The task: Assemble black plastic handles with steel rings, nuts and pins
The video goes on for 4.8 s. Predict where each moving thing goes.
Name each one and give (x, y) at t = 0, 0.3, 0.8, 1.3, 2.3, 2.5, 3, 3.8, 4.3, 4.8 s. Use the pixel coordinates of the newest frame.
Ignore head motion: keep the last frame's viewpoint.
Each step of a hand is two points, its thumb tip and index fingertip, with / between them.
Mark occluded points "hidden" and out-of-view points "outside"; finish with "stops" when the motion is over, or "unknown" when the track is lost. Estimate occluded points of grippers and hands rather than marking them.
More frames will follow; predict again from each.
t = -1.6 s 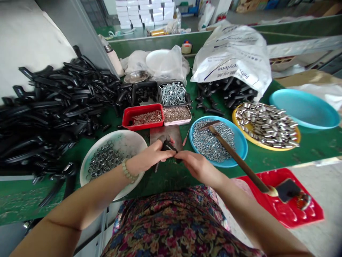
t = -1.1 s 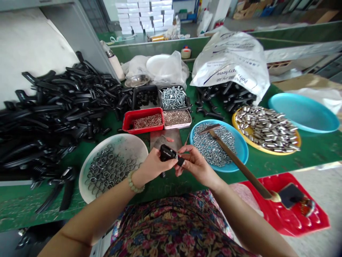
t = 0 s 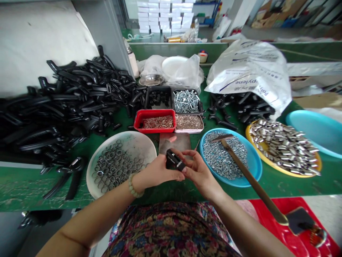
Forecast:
hammer with wooden handle: (246, 172) (246, 172) (246, 172) (246, 172) (217, 159) (205, 157) (250, 170) (256, 169) stops
black plastic handle with slotted head: (172, 160) (172, 149) (173, 148) (174, 148) (175, 147) (174, 149) (178, 140) (177, 140) (176, 146) (172, 147)
black knob with steel bolt: (181, 166) (180, 162) (179, 157) (178, 153) (178, 152) (177, 154) (182, 141) (186, 141) (184, 146) hidden
shiny steel spring: hidden hidden hidden hidden hidden hidden hidden hidden (198, 142) (184, 144)
left hand: (183, 171)/(184, 151) (178, 156)/(179, 144) (174, 155)/(181, 145) (176, 155)/(177, 144) (176, 155)/(176, 143) (176, 155)/(176, 143) (178, 144)/(182, 139) (188, 142)/(181, 134) (188, 147)/(182, 136) (183, 152)/(180, 135)
right hand: (183, 168)/(183, 157) (172, 125)/(171, 126) (170, 118)/(167, 117) (184, 142)/(181, 141) (207, 148)/(204, 142) (193, 147)/(188, 139) (228, 148)/(229, 143) (279, 135)/(279, 133) (198, 146)/(198, 140) (186, 148)/(185, 143)

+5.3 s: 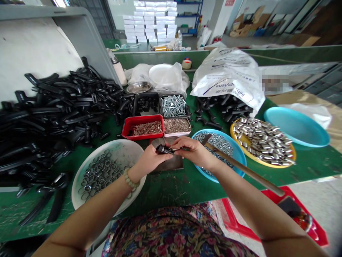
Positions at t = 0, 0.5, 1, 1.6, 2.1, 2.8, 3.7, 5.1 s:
hammer with wooden handle: (239, 166) (239, 166) (239, 166) (239, 166) (239, 166) (239, 166) (231, 165) (239, 168)
black plastic handle with slotted head: (161, 150) (172, 155) (165, 167) (155, 182) (157, 155) (157, 156) (164, 154) (167, 152)
black knob with steel bolt: hidden hidden hidden hidden hidden (167, 160) (168, 160) (175, 156)
black plastic handle with hooked end: hidden hidden (187, 153) (187, 183) (171, 148) (165, 144) (170, 144) (172, 144)
shiny steel spring: (171, 149) (165, 136) (164, 144) (167, 154) (170, 150) (171, 149) (171, 149) (176, 146)
left hand: (173, 156)/(170, 147) (172, 143)/(175, 144) (168, 149)/(165, 153) (168, 160)/(163, 162) (160, 155)/(162, 149) (150, 126)/(150, 126) (165, 146)/(167, 144) (165, 153)/(168, 150)
right hand: (176, 153)/(173, 151) (205, 123)/(203, 119) (188, 140)/(186, 139) (168, 149)/(173, 161) (156, 128)/(159, 131) (171, 137)/(172, 139) (200, 145)/(200, 140) (211, 144)/(214, 140)

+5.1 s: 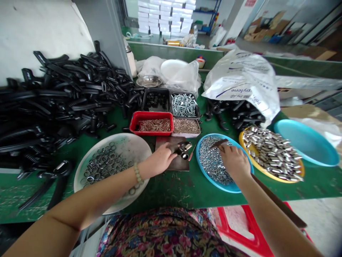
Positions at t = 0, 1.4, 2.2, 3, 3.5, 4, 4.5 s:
hammer with wooden handle: (254, 178) (235, 165) (235, 165) (235, 165) (238, 167) (204, 161) (199, 158)
black plastic handle with slotted head: (177, 151) (167, 160) (169, 156) stops
black plastic handle with hooked end: (183, 144) (179, 162) stops
shiny steel spring: (188, 147) (175, 145) stops
left hand: (175, 152)/(177, 149) (172, 148)/(171, 147) (171, 158)/(174, 153) stops
right hand: (222, 149)/(224, 145) (188, 125)/(189, 125) (182, 138)/(180, 138) (178, 143)/(176, 144) (229, 159)/(233, 154) (196, 153)/(193, 144) (195, 153)/(192, 146)

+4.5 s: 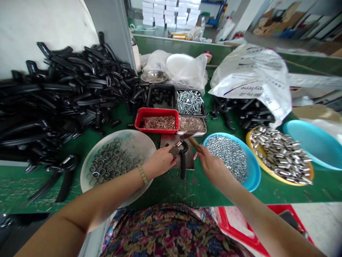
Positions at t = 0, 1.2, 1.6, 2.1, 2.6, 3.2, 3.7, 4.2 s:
hammer with wooden handle: (208, 160) (230, 173) (227, 175) (212, 174) (247, 172) (258, 186) stops
black plastic handle with slotted head: (174, 155) (175, 155) (175, 154) (170, 160) (171, 158) (180, 162) (187, 163) (196, 154)
black knob with steel bolt: hidden hidden hidden (168, 148) (168, 146) (171, 153) (176, 147) (186, 147)
black plastic handle with hooked end: (183, 161) (183, 159) (182, 159) (183, 162) (185, 159) (190, 157) (201, 161) (200, 156)
shiny steel spring: (179, 143) (181, 143) (180, 143) (180, 144) (180, 143) (178, 143) (193, 141) hidden
left hand: (177, 160)/(178, 154) (183, 151)/(180, 150) (181, 154)/(181, 153) (169, 170)/(174, 162) (144, 120)/(144, 122) (163, 131)/(165, 128) (175, 149)/(175, 144) (167, 159)/(169, 151)
right hand: (202, 154)/(199, 146) (217, 161)/(212, 155) (215, 164)/(210, 157) (202, 168)/(198, 154) (236, 163)/(241, 153) (188, 156)/(193, 156) (205, 160)/(203, 163) (199, 161)/(197, 152)

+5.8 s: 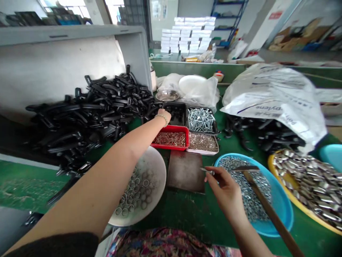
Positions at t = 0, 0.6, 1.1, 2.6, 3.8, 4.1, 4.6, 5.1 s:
steel bolt: (206, 171) (209, 161) (210, 158) (183, 183) (225, 189) (286, 211) (269, 209) (229, 198)
black plastic knob: hidden hidden (192, 123) (187, 188) (230, 203) (298, 220) (277, 218) (235, 210)
right hand: (207, 173)/(206, 168) (211, 168)/(210, 163) (213, 165)/(213, 160) (188, 188)/(185, 184) (236, 210)/(233, 198) (302, 228)/(304, 221) (280, 224)/(281, 218) (240, 217)/(233, 206)

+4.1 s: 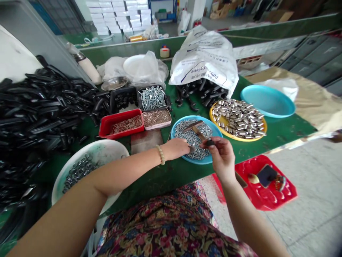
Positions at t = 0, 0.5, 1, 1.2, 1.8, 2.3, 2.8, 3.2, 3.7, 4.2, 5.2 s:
steel bolt: (204, 141) (195, 144) (171, 151) (164, 152) (157, 154) (157, 144) (147, 148) (151, 153) (146, 156) (146, 160) hidden
black plastic knob: (209, 143) (200, 148) (175, 157) (169, 159) (167, 156) (163, 148) (153, 153) (156, 159) (151, 162) (152, 163) hidden
black plastic handle with slotted head: hidden hidden hidden hidden hidden hidden (85, 134) (117, 152) (133, 161) (136, 158) (146, 147)
left hand: (186, 151)/(185, 156) (189, 150)/(190, 152) (169, 147)/(169, 143) (165, 152)/(166, 150) (147, 150)/(158, 137) (91, 130)/(100, 129) (96, 132)/(95, 134) (123, 152)/(130, 143) (145, 152)/(144, 147) (149, 165)/(147, 155) (147, 154)/(152, 143)
right hand: (211, 146)/(212, 142) (201, 151)/(201, 147) (179, 159)/(174, 154) (173, 161)/(168, 157) (166, 154)/(165, 150) (164, 149)/(165, 145) (156, 155)/(153, 151) (160, 162)/(151, 158) (155, 163)/(148, 158) (151, 163)/(154, 156) (129, 122)/(129, 122)

